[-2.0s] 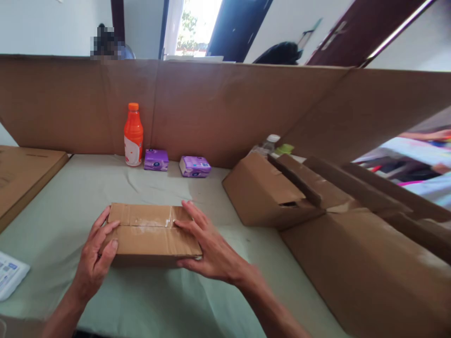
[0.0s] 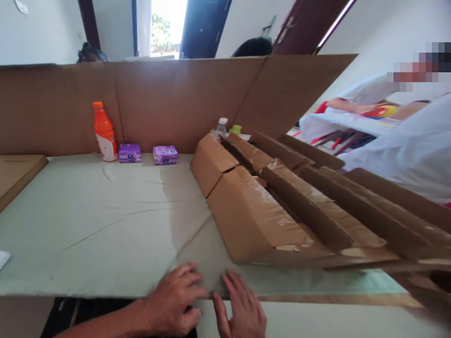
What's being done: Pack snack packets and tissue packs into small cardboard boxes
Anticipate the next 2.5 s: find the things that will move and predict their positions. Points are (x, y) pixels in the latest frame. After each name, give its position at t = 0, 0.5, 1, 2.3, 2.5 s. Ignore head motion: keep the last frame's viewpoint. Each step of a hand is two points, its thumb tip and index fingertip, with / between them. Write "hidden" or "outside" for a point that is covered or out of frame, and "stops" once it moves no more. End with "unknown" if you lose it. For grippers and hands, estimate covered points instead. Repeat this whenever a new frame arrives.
small taped cardboard box: (264, 221) (264, 221) (264, 221) (240, 199) (252, 204)
left hand: (199, 320)/(209, 297) (132, 246)/(137, 230) (135, 281)/(146, 260) (245, 223)/(261, 211) (242, 189)/(219, 159)
right hand: (214, 293)/(224, 271) (207, 296)/(208, 272) (245, 278)/(237, 262) (314, 172)/(314, 176) unknown

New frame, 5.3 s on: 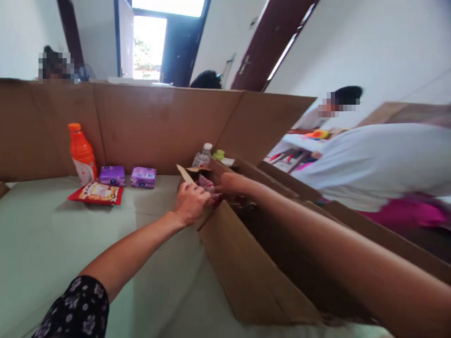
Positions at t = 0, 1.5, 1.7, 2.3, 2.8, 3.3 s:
red snack packet: hidden hidden (223, 169) (141, 184) (104, 188) (103, 179)
left hand: (210, 201)/(208, 201) (125, 181)/(124, 181) (139, 184)/(137, 182) (139, 177)/(135, 170) (101, 184)/(98, 182) (129, 195)/(128, 182)

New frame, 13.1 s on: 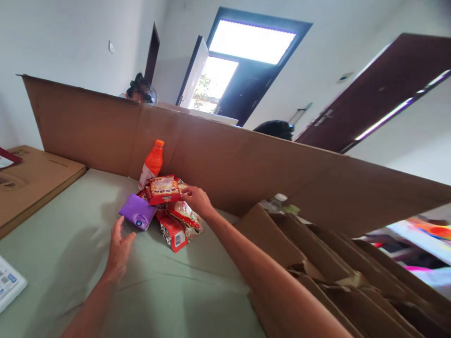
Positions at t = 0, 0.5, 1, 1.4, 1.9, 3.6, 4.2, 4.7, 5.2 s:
small taped cardboard box: (296, 315) (296, 315) outside (157, 277) (156, 275) (171, 275) (176, 277) (183, 275) (181, 272)
large rice cracker bag: (185, 214) (185, 214) (185, 214) (185, 214) (185, 214) (403, 196) (192, 256) (167, 274) (173, 265)
left hand: (134, 231)/(124, 217) (141, 220)/(127, 205) (155, 280)/(147, 255) (112, 337)/(103, 271) (131, 307)/(117, 273) (140, 299)/(152, 269) (143, 282)/(145, 276) (144, 290)/(156, 295) (147, 281)/(154, 271)
right hand: (178, 189)/(180, 190) (229, 286)/(221, 278) outside outside (216, 331)/(197, 300) (362, 231)/(305, 229) (225, 260)/(221, 270) (185, 275)/(179, 281) (200, 268)/(195, 277)

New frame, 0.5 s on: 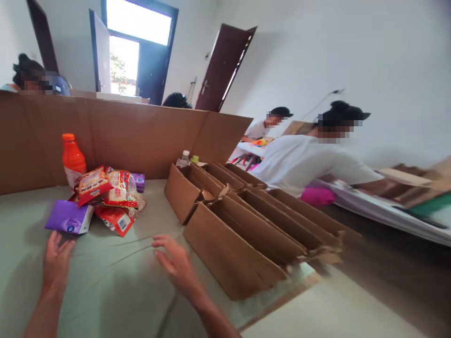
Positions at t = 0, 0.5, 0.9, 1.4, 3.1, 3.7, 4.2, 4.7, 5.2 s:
small taped cardboard box: (240, 249) (245, 264) (111, 285) (112, 278) (100, 281) (104, 285) (111, 274) (115, 264) (120, 262)
large rice cracker bag: (121, 191) (121, 191) (121, 191) (121, 191) (145, 154) (85, 259) (98, 278) (102, 266) (111, 268)
left hand: (73, 237)/(56, 228) (96, 288)/(88, 268) outside/(30, 325) (75, 336)/(57, 310) (56, 333)/(49, 298) (56, 312)/(57, 305) (62, 318)/(71, 315) (69, 305)/(69, 291) (72, 302)/(72, 282)
right hand: (156, 250)/(150, 247) (234, 291)/(230, 287) outside/(142, 303) (158, 290)/(146, 274) (173, 179)/(158, 189) (129, 239)/(133, 247) (122, 265)/(120, 273) (133, 250)/(133, 259) (153, 234)/(148, 238)

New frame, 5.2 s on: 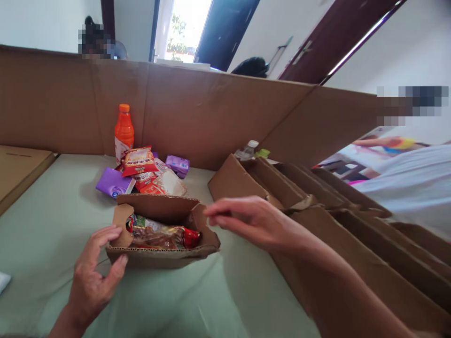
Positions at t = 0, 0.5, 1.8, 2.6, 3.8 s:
small taped cardboard box: hidden (176, 243) (141, 256) outside (16, 153)
left hand: (120, 251)/(121, 236) (122, 258)/(125, 258) (120, 262)/(121, 238) (32, 275)/(7, 265) (13, 153)/outside
right hand: (207, 220)/(197, 222) (191, 259)/(182, 239) (189, 262)/(180, 228) (88, 200)/(81, 196) (93, 230)/(93, 214)

